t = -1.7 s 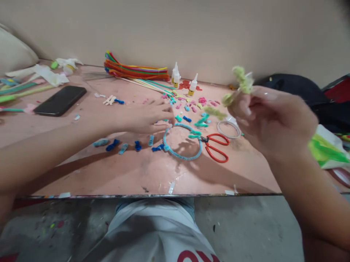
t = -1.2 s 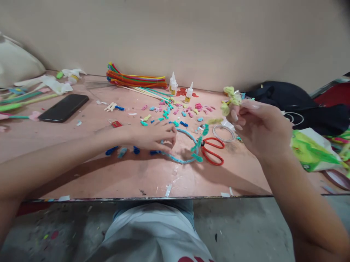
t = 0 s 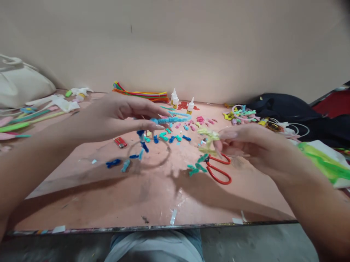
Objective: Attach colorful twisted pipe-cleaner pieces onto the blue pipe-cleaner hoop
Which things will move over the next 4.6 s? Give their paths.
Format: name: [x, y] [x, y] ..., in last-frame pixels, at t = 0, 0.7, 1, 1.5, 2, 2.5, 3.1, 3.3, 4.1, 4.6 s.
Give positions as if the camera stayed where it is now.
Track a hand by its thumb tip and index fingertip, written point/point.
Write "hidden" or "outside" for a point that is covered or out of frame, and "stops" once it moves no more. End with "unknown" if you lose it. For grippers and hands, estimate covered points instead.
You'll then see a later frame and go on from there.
blue pipe-cleaner hoop: [164, 121] [163, 107] [162, 105] [159, 107] [157, 109] [154, 111] [150, 108] [150, 108] [153, 108] [148, 105]
string of yellow and green twisted pipe-cleaner pieces: hidden [187, 144] [186, 145] [183, 143] [181, 141] [176, 141] [172, 140] [168, 139] [170, 137] [169, 135]
left hand: [162, 123]/[168, 115] [161, 134]/[172, 130] [160, 133]/[174, 130] [160, 139]/[173, 128] unknown

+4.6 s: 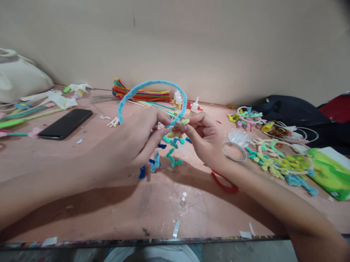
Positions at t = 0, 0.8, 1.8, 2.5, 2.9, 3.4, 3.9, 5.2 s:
blue pipe-cleaner hoop: [153, 106] [151, 95] [154, 106] [166, 117] [174, 119] [165, 116] [171, 122] hidden
string of yellow and green twisted pipe-cleaner pieces: [175, 140] [174, 143] [179, 146] [173, 143] [174, 143] [172, 149] [174, 149] [169, 154]
left hand: [164, 127]/[167, 130] [167, 132]/[171, 134] [166, 128]/[169, 132] [169, 129]/[169, 131] [171, 123]/[161, 138] [176, 126]/[161, 142] [173, 124]/[156, 142] [172, 131]/[167, 146]
right hand: [182, 124]/[186, 125] [186, 115]/[181, 125] [178, 115]/[191, 135] [168, 134]/[185, 141] [171, 134]/[179, 146] [168, 135]/[177, 148] [162, 150]/[170, 154] [170, 142]/[176, 143]

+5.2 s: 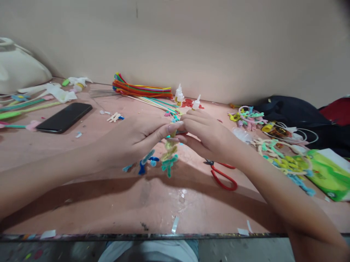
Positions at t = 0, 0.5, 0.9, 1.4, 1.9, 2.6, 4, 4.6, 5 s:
blue pipe-cleaner hoop: hidden hidden hidden [183, 138] [180, 130] [177, 119] [178, 120] [157, 98] [150, 93]
string of yellow and green twisted pipe-cleaner pieces: [171, 151] [172, 153] [172, 153] [171, 153] [169, 148] [171, 141] [200, 121] [212, 140] [190, 148]
left hand: [174, 127]/[169, 142] [179, 128]/[158, 148] [184, 125]/[165, 147] [187, 127]/[165, 148] [172, 117]/[157, 138] [167, 113]/[150, 132] [178, 132]/[162, 134] [173, 131]/[157, 140] [167, 119]/[154, 130]
right hand: [173, 138]/[178, 140] [177, 138]/[180, 141] [175, 144]/[176, 140] [174, 156]/[177, 145] [168, 154]/[174, 146] [173, 138]/[181, 115] [173, 107]/[191, 125] [182, 133]/[210, 151] [181, 160]/[181, 157]

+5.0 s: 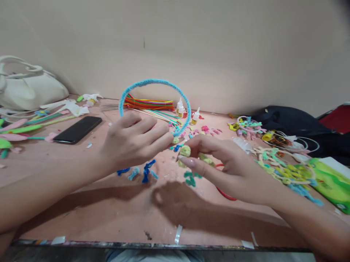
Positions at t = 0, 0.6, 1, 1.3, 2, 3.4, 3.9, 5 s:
blue pipe-cleaner hoop: [155, 111] [158, 106] [170, 108] [172, 104] [183, 109] [175, 110] [178, 109] [190, 120]
string of yellow and green twisted pipe-cleaner pieces: [190, 156] [169, 144] [162, 130] [163, 128] [179, 129] [148, 149] [152, 143] [156, 144]
left hand: [170, 132]/[158, 141] [169, 127]/[156, 131] [161, 111]/[149, 123] [165, 108]/[158, 119] [181, 108]/[165, 113] [180, 119]/[171, 130] [172, 117]/[156, 136] [178, 128]/[173, 139]
right hand: [181, 168]/[182, 165] [175, 158]/[172, 148] [176, 118]/[177, 116] [173, 112]/[179, 94] [179, 110]/[172, 111] [179, 112]/[178, 118] [183, 113]/[179, 121] [184, 110]/[182, 114]

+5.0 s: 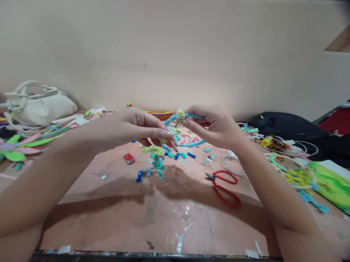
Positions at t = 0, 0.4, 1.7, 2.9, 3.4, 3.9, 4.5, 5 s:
blue pipe-cleaner hoop: [185, 130] [188, 128] [185, 126] [199, 113] [191, 153] [186, 166] [182, 184] [182, 184]
string of yellow and green twisted pipe-cleaner pieces: [156, 152] [150, 135] [138, 151] [136, 153] [136, 151] [138, 149] [142, 145] [155, 114]
left hand: [174, 138]/[171, 147] [164, 110]/[167, 118] [151, 113]/[145, 116] [140, 102]/[138, 101] [141, 121]/[139, 121] unknown
right hand: [179, 122]/[179, 124] [181, 116]/[183, 122] [180, 116]/[175, 119] [210, 83]/[197, 102] [197, 138]/[191, 146] [202, 167]/[188, 165] [177, 172]/[169, 166] [151, 152]/[142, 138]

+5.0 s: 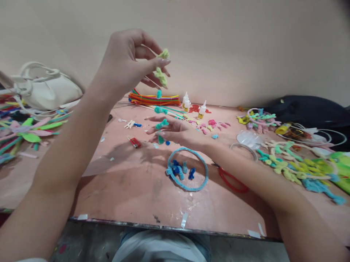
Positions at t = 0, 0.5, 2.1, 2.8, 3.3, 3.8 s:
string of yellow and green twisted pipe-cleaner pieces: [160, 95] [157, 95] [154, 104] [140, 116] [163, 178] [169, 188]
left hand: [171, 65]/[165, 61] [160, 68]/[156, 60] [155, 85]/[154, 73] [141, 93]/[134, 88] [163, 214]/[172, 204] [160, 197]/[165, 178]
right hand: [157, 136]/[146, 122] [161, 136]/[157, 130] [166, 139]/[154, 148] [189, 135]/[181, 137] [213, 157]/[209, 162] [232, 131]/[232, 130]

